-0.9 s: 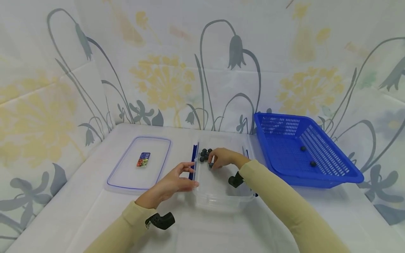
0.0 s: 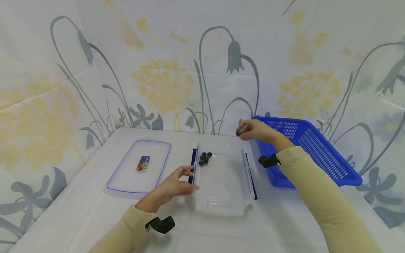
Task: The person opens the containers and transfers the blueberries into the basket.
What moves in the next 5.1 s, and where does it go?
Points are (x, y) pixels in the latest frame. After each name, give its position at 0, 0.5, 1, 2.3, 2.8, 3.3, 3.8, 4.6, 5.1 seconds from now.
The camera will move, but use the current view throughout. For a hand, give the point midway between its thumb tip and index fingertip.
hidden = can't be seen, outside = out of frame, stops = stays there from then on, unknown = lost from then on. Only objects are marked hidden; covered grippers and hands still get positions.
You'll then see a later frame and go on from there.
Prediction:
blueberry: (239, 133) (265, 136) (286, 142) (267, 144) stops
blueberry: (206, 161) (206, 161) (206, 161) (206, 161) (206, 161) (206, 161) (206, 161) (209, 163) (215, 139)
right hand: (240, 134) (266, 138) (285, 143) (256, 134) (237, 139) (220, 144) (208, 155) (212, 165) (216, 141)

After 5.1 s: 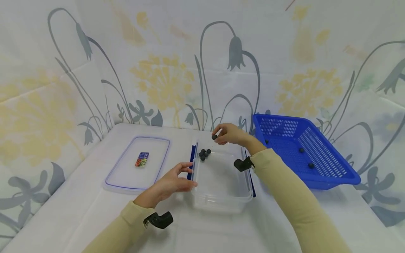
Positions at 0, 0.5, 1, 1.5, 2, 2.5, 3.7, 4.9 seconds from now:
blueberry: (215, 137) (249, 127) (279, 129) (288, 138) (280, 156) stops
right hand: (216, 139) (250, 129) (279, 131) (287, 139) (291, 137) (271, 131) (222, 139) (204, 156)

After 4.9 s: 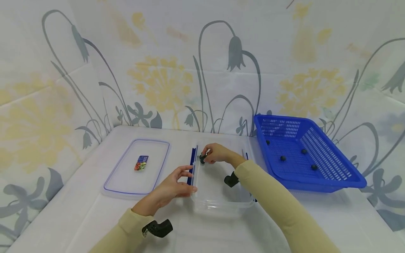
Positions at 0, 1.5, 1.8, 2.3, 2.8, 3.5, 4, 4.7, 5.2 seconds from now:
blueberry: (202, 162) (245, 136) (266, 138) (288, 142) (296, 145) stops
right hand: (205, 158) (245, 137) (264, 139) (286, 142) (290, 141) (249, 131) (227, 136) (208, 154) (209, 162)

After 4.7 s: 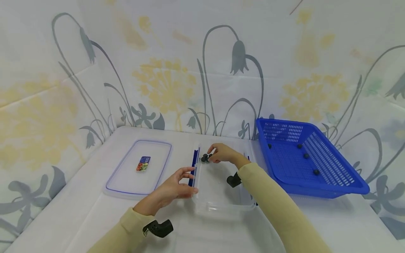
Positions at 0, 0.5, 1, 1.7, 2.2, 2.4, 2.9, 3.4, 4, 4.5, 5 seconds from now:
blueberry: (207, 160) (208, 163) (209, 155) (235, 136) (261, 139) (270, 141) (289, 142) (297, 148) (275, 156) hidden hidden
right hand: (210, 156) (211, 164) (211, 156) (236, 137) (262, 140) (270, 142) (288, 144) (297, 150) (285, 141) (258, 139) (230, 145)

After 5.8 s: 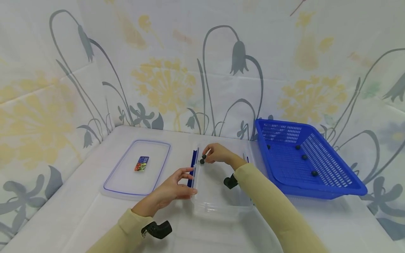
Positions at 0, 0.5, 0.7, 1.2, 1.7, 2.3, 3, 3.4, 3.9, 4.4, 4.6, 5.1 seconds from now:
blueberry: (202, 162) (202, 162) (201, 167) (202, 157) (236, 135) (281, 140) (283, 151) stops
right hand: (206, 157) (205, 164) (205, 168) (205, 158) (236, 138) (278, 141) (298, 149) (286, 141) (259, 135) (235, 138) (228, 141) (211, 151)

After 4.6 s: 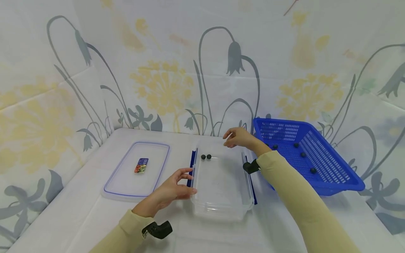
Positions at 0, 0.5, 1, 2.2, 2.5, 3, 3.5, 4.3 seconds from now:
blueberry: (209, 157) (209, 157) (209, 157) (239, 134) (260, 134) (283, 141) (283, 156) hidden
right hand: (226, 141) (210, 151) (212, 159) (240, 136) (261, 136) (282, 142) (289, 149) (250, 132)

